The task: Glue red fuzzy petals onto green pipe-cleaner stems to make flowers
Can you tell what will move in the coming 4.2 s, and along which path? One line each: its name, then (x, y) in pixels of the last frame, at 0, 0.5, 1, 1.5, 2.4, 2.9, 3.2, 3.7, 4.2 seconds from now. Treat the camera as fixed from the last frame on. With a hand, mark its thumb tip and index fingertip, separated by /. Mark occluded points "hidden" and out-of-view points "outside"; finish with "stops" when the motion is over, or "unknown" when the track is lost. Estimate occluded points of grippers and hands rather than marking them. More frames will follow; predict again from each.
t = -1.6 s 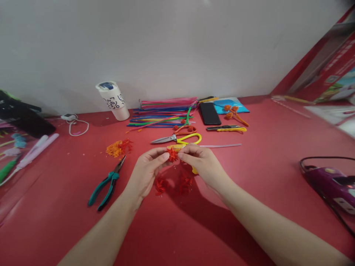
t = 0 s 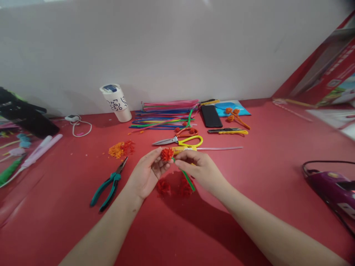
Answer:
red fuzzy flower with green stem: (169, 156) (173, 157) (173, 161) (173, 162) (175, 162) (174, 159) stops
left hand: (163, 149)/(166, 152) (169, 154)/(171, 151) (168, 156)/(170, 157) (169, 159)/(171, 159) (175, 162)/(176, 158) (175, 160)/(174, 155) (174, 162)/(174, 158) (175, 161)/(173, 159) (175, 158)/(172, 156)
right hand: (176, 162)/(177, 165) (176, 161)/(180, 167) (180, 159)/(179, 160) (180, 159)/(181, 165) (180, 159)/(181, 166) (180, 158)/(181, 164) (180, 158)/(180, 164) (181, 158)/(181, 165) (182, 159)/(184, 161)

